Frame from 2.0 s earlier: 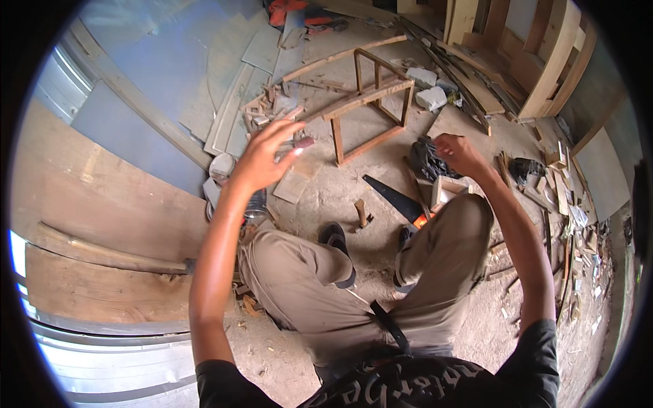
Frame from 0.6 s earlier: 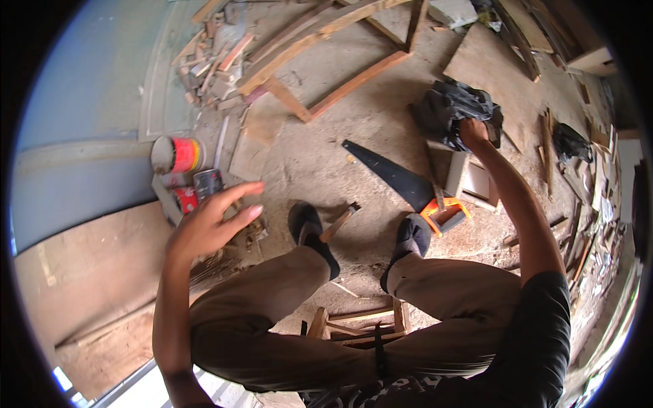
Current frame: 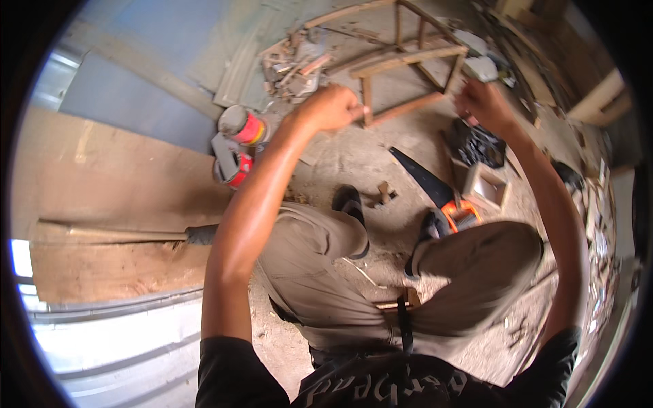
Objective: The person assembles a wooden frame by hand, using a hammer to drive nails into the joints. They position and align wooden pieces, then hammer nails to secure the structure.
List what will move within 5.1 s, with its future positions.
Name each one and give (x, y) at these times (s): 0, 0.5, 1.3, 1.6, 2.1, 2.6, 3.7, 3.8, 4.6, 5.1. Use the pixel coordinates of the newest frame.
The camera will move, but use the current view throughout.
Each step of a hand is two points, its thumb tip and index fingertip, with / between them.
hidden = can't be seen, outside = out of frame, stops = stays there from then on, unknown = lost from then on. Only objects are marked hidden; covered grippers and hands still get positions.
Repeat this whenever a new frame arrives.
claw hammer with wooden handle: (385, 193) (385, 193) (388, 190) (412, 154) (433, 110) (433, 117) (429, 126) (428, 127) (412, 83) (382, 63)
small metal nail: hidden (399, 125) hidden hidden hidden hidden hidden hidden (360, 67) (362, 66)
left hand: (364, 112)/(352, 110) (393, 139)/(396, 139) (325, 116)/(325, 113) (342, 76)/(343, 73) (352, 57)/(353, 56) (359, 63)/(359, 62) (362, 68)/(360, 65) stops
right hand: (457, 96)/(462, 101) (413, 108)/(409, 102) (377, 190)/(378, 193) (411, 168)/(415, 171) (446, 126)/(440, 145) (442, 130)/(444, 157) (435, 138)/(444, 168) (434, 140)/(444, 169) (415, 115)/(421, 124) (394, 90)/(401, 87)

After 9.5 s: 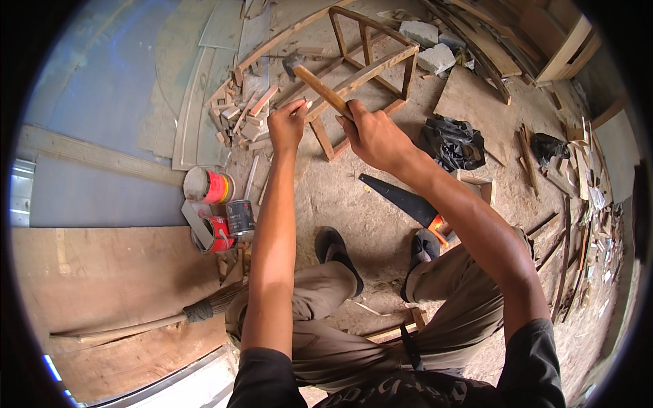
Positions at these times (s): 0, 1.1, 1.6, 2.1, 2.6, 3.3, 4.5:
claw hammer with wooden handle: (321, 90) (327, 101) (321, 105) (320, 95) (327, 88) stops

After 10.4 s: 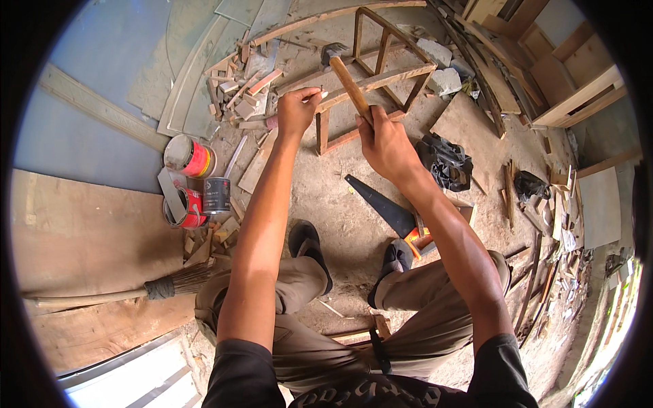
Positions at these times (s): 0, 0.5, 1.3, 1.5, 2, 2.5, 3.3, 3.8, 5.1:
claw hammer with wooden handle: (350, 87) (341, 96) (349, 86) (346, 90) (354, 89) (346, 93) (405, 110) (363, 211) (354, 201)
wooden frame: (377, 80) (377, 80) (377, 80) (377, 80) (377, 80) (377, 80) (377, 80) (377, 80) (368, 91)
left hand: (321, 93)/(319, 89) (322, 94)/(319, 89) (322, 95)/(319, 89) (323, 96)/(319, 90) (324, 94)/(320, 89) (322, 95)/(319, 89) (317, 97)/(307, 83) (329, 104)/(326, 86) (323, 120)/(313, 114)
right hand: (361, 122)/(372, 121) (359, 125)/(368, 121) (360, 119)/(372, 114) (361, 123)/(370, 121) (365, 120)/(376, 115) (361, 123)/(372, 120) (422, 138)/(427, 139) (383, 222)/(382, 213) (313, 162)/(320, 149)

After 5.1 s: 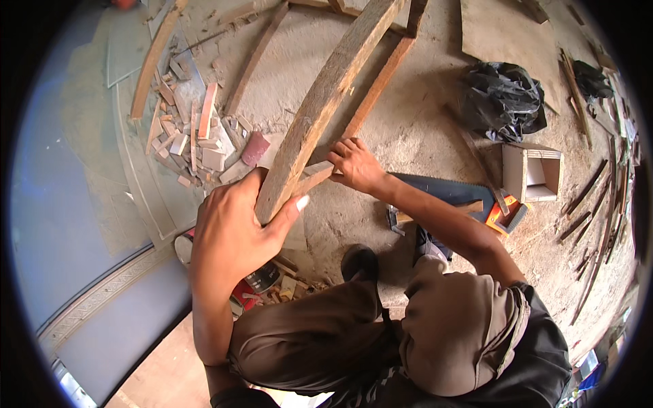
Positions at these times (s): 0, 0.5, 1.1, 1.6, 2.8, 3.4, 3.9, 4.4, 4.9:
wooden frame: (342, 66) (339, 66) (326, 92) (326, 94) (325, 89) (327, 86) (334, 72) (354, 59) (350, 62)
left hand: (304, 203)/(280, 191) (291, 194)/(277, 186) (294, 173)/(275, 181) (284, 170)/(271, 188) (306, 171)/(289, 160) (306, 168)/(288, 158) (298, 167)/(285, 161) (297, 166)/(289, 156) (297, 166)/(294, 153)
right hand: (332, 181)/(330, 159) (331, 165)/(333, 146) (312, 177)/(311, 144) (317, 163)/(317, 139) (335, 150)/(333, 121) (335, 152)/(332, 122) (324, 157)/(326, 126) (307, 165)/(306, 129) (309, 157)/(312, 117)

